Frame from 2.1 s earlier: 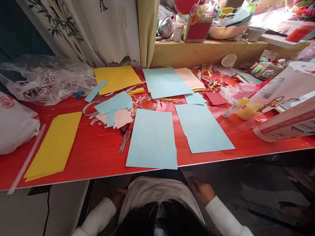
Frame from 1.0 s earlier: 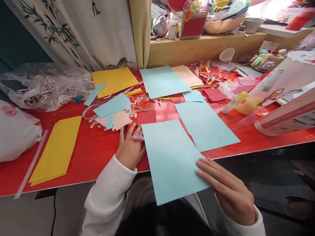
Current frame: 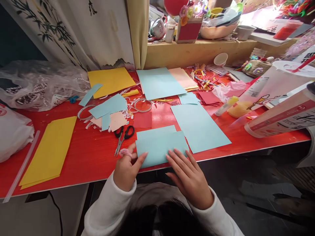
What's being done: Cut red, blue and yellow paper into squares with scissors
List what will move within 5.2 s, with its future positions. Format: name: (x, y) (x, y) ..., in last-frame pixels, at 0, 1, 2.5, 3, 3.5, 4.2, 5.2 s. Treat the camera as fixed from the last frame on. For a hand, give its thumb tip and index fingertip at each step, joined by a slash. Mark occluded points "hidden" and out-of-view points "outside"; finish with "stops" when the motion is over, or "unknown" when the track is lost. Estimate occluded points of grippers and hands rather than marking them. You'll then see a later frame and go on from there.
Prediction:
left hand: (146, 153)/(141, 146) (157, 168)/(159, 150) (158, 163)/(161, 152) (158, 164)/(160, 152) (158, 164)/(160, 151) (157, 160)/(160, 150) (159, 173)/(159, 157)
right hand: (169, 172)/(166, 157) (166, 160)/(163, 148) (170, 158)/(164, 150) (170, 157)/(164, 149) (171, 157)/(164, 149) (170, 160)/(164, 152) (174, 160)/(166, 153)

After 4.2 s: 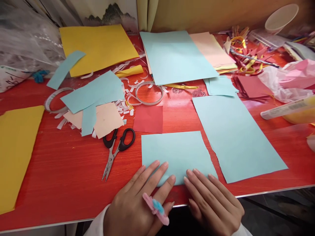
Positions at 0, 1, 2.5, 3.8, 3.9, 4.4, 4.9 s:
light blue paper sheet: (176, 157) (175, 159) (178, 163) (181, 164) (181, 164) (180, 172) (182, 181)
left hand: (171, 197)/(175, 176) (172, 210)/(174, 187) (201, 222)/(203, 198) (148, 209)/(153, 194) (148, 211)/(153, 194) (145, 215)/(151, 203) (163, 161)/(156, 151)
right hand: (192, 194)/(182, 179) (199, 198)/(186, 182) (230, 208)/(217, 197) (225, 211)/(228, 202) (227, 211)/(225, 201) (235, 218)/(230, 212) (231, 231)/outside

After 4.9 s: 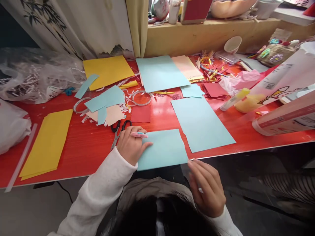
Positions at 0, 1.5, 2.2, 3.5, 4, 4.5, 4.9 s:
light blue paper sheet: (161, 149) (168, 188) (174, 158) (191, 161) (176, 188) (188, 175) (178, 193)
left hand: (151, 141)/(146, 134) (161, 165)/(162, 164) outside (162, 217)/(161, 222) (170, 174)/(169, 180) (153, 201)/(159, 207) (166, 182)/(168, 185)
right hand: (191, 175)/(188, 166) (160, 156)/(161, 159) (175, 124)/(177, 131) (192, 132)/(192, 135) (177, 164)/(178, 170) (204, 147)/(202, 148) (182, 175)/(181, 171)

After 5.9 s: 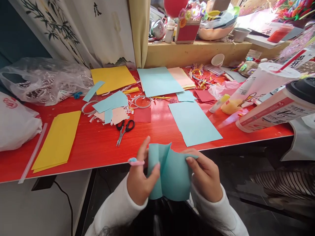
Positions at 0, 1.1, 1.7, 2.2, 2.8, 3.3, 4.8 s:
light blue paper sheet: (170, 172) (177, 163) (165, 173) (164, 162) (167, 161) (163, 152) (162, 154)
left hand: (158, 163)/(147, 138) (162, 148)/(168, 144) (164, 142)/(166, 140) (163, 140)/(161, 140) (165, 141)/(159, 141) (159, 147)/(160, 131) (163, 152)/(156, 134)
right hand: (186, 158)/(180, 161) (191, 135)/(186, 136) (167, 152)/(165, 147) (167, 139)/(167, 145) (166, 139)/(174, 146) (163, 127)/(163, 130) unknown

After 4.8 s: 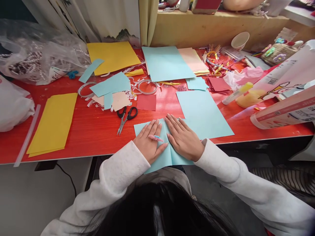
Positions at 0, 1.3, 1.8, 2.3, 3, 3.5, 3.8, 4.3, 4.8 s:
light blue paper sheet: (166, 146) (163, 147) (161, 139) (158, 140) (149, 140) (145, 141) (147, 140) (153, 141) (158, 138)
light blue paper half sheet: hidden hidden hidden hidden (179, 128) (186, 125) (194, 118) stops
red paper square: (146, 102) (146, 102) (146, 102) (146, 102) (146, 102) (146, 102) (146, 102) (151, 104) (154, 108)
left hand: (167, 144)/(161, 124) (165, 146)/(158, 125) (166, 141)/(161, 119) (166, 139)/(160, 120) (161, 141)/(155, 122) (154, 149)/(151, 126) (158, 171)/(155, 139) (151, 109)/(149, 103) (153, 112)/(150, 109)

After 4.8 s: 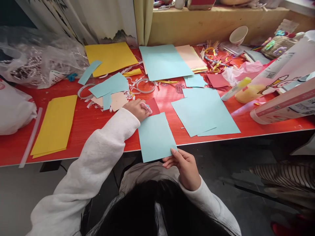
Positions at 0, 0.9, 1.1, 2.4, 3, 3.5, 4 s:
light blue paper sheet: (157, 137) (160, 131) (159, 133) (156, 136) stops
red paper square: (152, 107) (162, 141) (161, 142) (157, 151) stops
left hand: (151, 111)/(148, 109) (160, 162)/(157, 151) (144, 155)/(143, 161) (155, 154)/(155, 156) stops
right hand: (171, 149)/(167, 159) (169, 152)/(165, 158) (168, 152)/(165, 159) (166, 153)/(163, 163) (166, 153)/(162, 166) (163, 156)/(160, 164) (164, 155)/(161, 165)

